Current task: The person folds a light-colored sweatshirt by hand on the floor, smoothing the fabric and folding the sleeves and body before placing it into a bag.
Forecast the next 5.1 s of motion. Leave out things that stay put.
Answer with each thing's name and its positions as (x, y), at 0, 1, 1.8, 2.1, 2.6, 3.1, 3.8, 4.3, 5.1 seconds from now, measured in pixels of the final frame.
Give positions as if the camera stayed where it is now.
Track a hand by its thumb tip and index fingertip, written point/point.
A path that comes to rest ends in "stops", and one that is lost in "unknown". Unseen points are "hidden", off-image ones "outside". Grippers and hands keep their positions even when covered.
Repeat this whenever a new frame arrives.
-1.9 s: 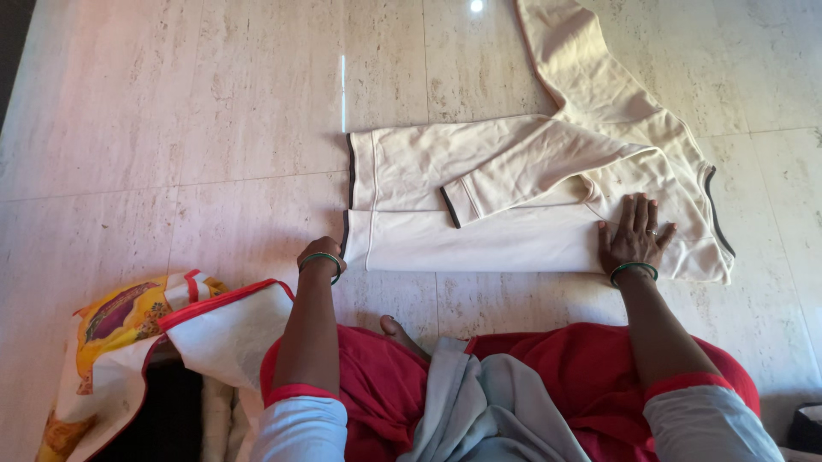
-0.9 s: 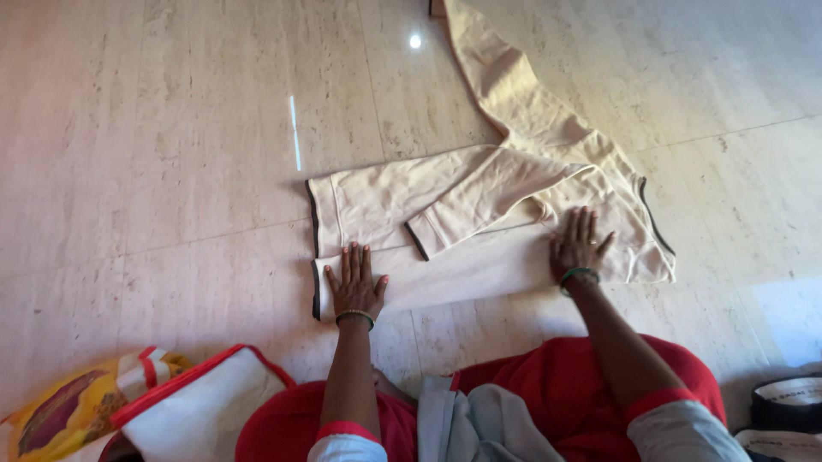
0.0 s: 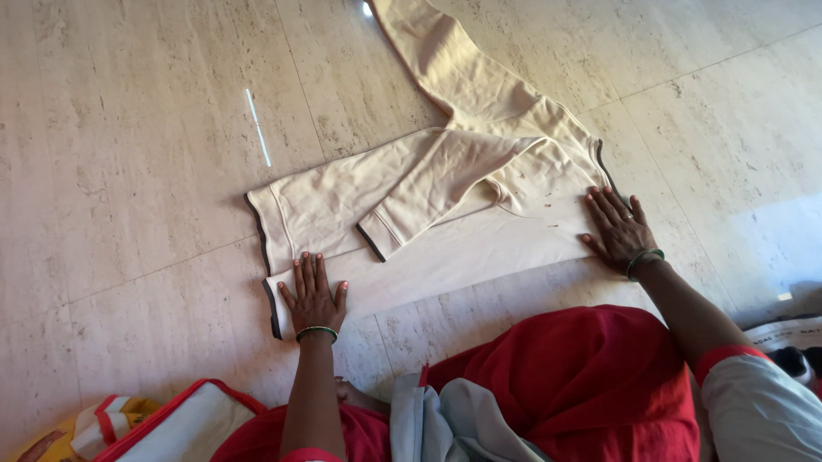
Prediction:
cream sweatshirt with dark trim: (462, 195) (462, 195) (464, 204) (456, 200) (462, 191) (460, 195) (456, 201) (461, 198) (461, 230)
left hand: (343, 283)/(316, 255) (366, 260)/(346, 240) (396, 291)/(399, 249) (326, 325)/(332, 294) (283, 315)/(296, 288) (295, 304)/(303, 289) (291, 300)/(294, 297) (287, 302)/(270, 302) (351, 280)/(328, 253)
right hand: (583, 234)/(589, 195) (522, 218)/(539, 184) (526, 223)/(542, 192) (532, 216)/(546, 195) (573, 216)/(570, 220) (596, 219)/(598, 226) (606, 224)/(596, 225) (602, 225)/(596, 227) (439, 254)/(453, 211)

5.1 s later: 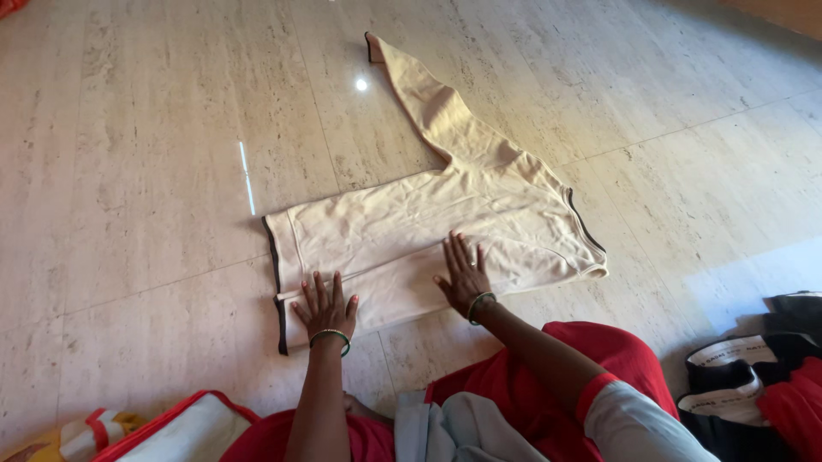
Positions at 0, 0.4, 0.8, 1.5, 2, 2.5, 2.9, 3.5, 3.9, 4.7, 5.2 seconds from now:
cream sweatshirt with dark trim: (447, 234) (447, 234) (447, 234) (447, 234) (447, 234) (447, 234) (447, 234) (447, 234) (447, 234) (449, 273) (472, 279)
left hand: (356, 297)/(336, 271) (363, 302)/(337, 273) (364, 322)/(336, 292) (386, 304)/(367, 279) (389, 301)/(367, 277) (382, 263)/(361, 240) (360, 258)/(338, 237) (368, 261)/(348, 236) (369, 261)/(347, 236) (367, 256)/(326, 231) (322, 267)/(316, 242)
right hand: (439, 274)/(452, 237) (513, 267)/(516, 230) (540, 284)/(533, 248) (395, 325)/(392, 287) (513, 236)/(531, 207) (516, 239)/(534, 211) (515, 238)/(533, 209) (512, 230)/(529, 209) (463, 145)/(489, 122) (552, 279)/(561, 263) (614, 279)/(617, 265)

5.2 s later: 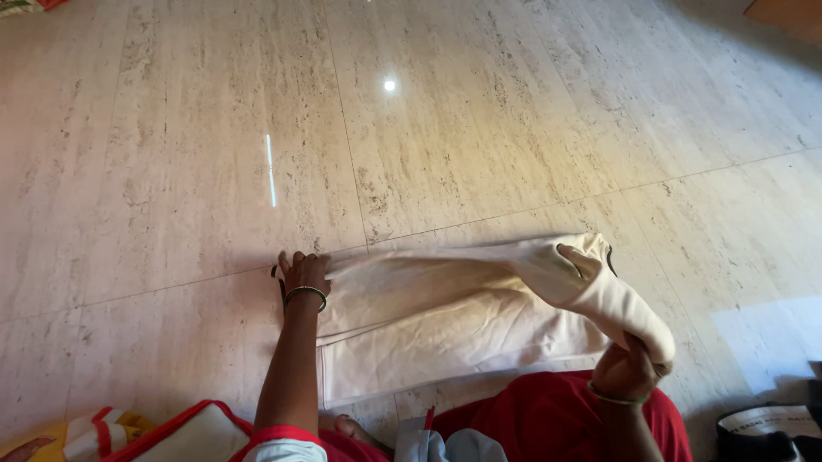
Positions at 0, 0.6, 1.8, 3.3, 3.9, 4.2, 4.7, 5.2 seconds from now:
cream sweatshirt with dark trim: (478, 312) (485, 321) (472, 319) (470, 319) (470, 319) (463, 322) (472, 326) (476, 314)
left hand: (326, 282)/(322, 256) (320, 337)/(325, 334) (424, 351)/(425, 333) (379, 310)/(349, 285) (403, 368)/(422, 324) (476, 429)/(486, 426) (461, 445)/(455, 401) (377, 341)/(377, 312)
right hand: (626, 330)/(630, 315) (688, 353)/(678, 333) (597, 274)/(606, 268) (537, 268)/(560, 243) (547, 273)/(562, 252) (593, 328)/(584, 297) (587, 310)/(579, 302) (578, 302)/(592, 259)

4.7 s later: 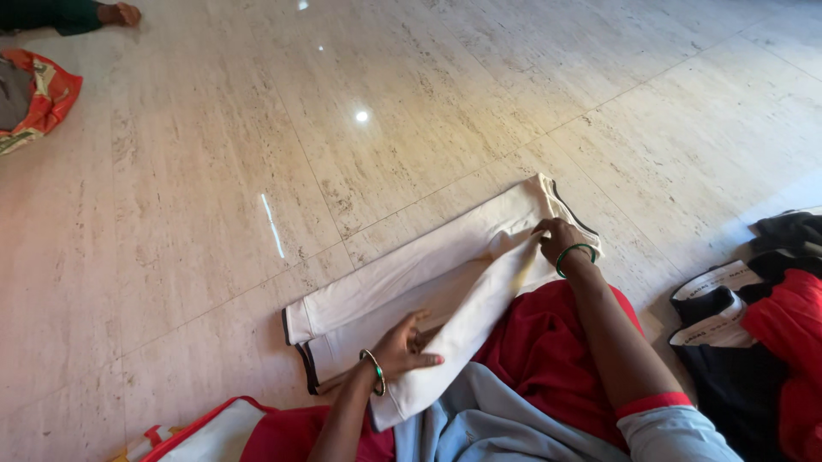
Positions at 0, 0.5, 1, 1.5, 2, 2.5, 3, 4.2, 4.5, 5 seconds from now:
left hand: (440, 365)/(433, 336) (360, 302)/(359, 282) (337, 303)/(329, 282) (318, 328)/(303, 320) (309, 320)/(299, 315) (308, 314)/(296, 310) (302, 319)/(295, 319) (311, 314)/(295, 315) stops
right hand: (542, 243)/(534, 238) (531, 238)/(530, 197) (525, 212)/(544, 186) (533, 201)/(553, 188) (533, 192)/(542, 203) (523, 188)/(533, 189) (497, 196)/(512, 176) (533, 182)/(540, 188) (535, 202)/(551, 202) (535, 187)/(554, 191)

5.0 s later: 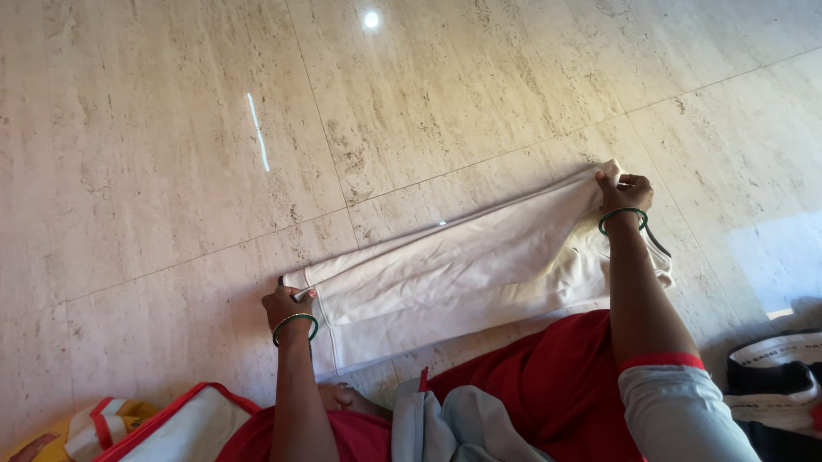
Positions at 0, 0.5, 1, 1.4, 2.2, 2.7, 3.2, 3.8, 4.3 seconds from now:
cream sweatshirt with dark trim: (478, 269) (480, 268) (486, 276) (486, 276) (493, 282) (487, 280) (488, 276) (475, 268) (475, 268)
left hand: (313, 293)/(294, 294) (309, 289)/(294, 294) (330, 280)/(295, 267) (376, 281)/(344, 260) (294, 330)/(294, 333) (300, 328)/(298, 327) (295, 331)/(292, 341) (359, 288)/(340, 268) (369, 282)/(343, 258)
right hand: (599, 174)/(621, 181) (508, 212)/(527, 181) (530, 212)/(570, 186) (529, 218)/(568, 191) (562, 222)/(603, 201) (542, 236)/(571, 248) (550, 226)/(576, 226) (519, 232)/(557, 197) (534, 199)/(565, 174)

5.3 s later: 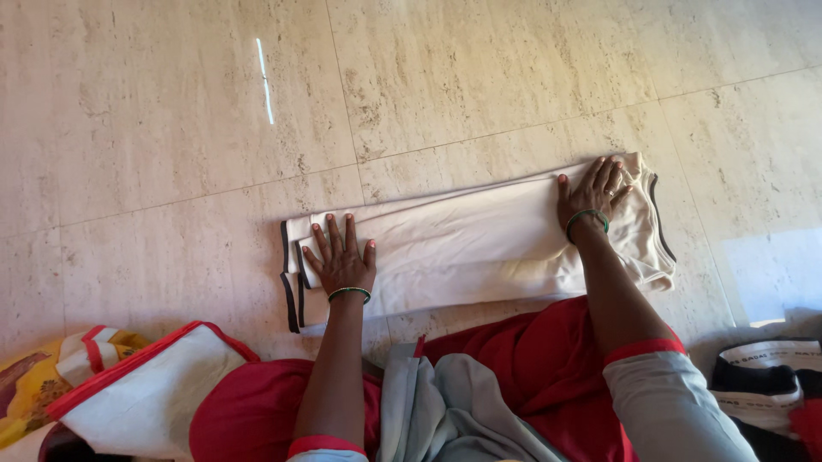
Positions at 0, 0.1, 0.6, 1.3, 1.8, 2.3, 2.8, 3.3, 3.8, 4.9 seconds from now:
left hand: (371, 242)/(347, 214) (371, 241)/(348, 215) (424, 247)/(410, 218) (330, 242)/(304, 216) (335, 230)/(309, 205) (454, 240)/(435, 206) (360, 223)/(336, 197) (440, 240)/(421, 208) (395, 237)/(376, 208) (443, 291)/(425, 251)
right hand: (561, 176)/(603, 158) (564, 175)/(607, 158) (421, 241)/(427, 208) (520, 208)/(541, 182) (524, 198)/(544, 173) (525, 204)/(546, 179) (527, 199)/(548, 172) (436, 240)/(434, 207) (492, 216)/(510, 184) (443, 293)/(450, 253)

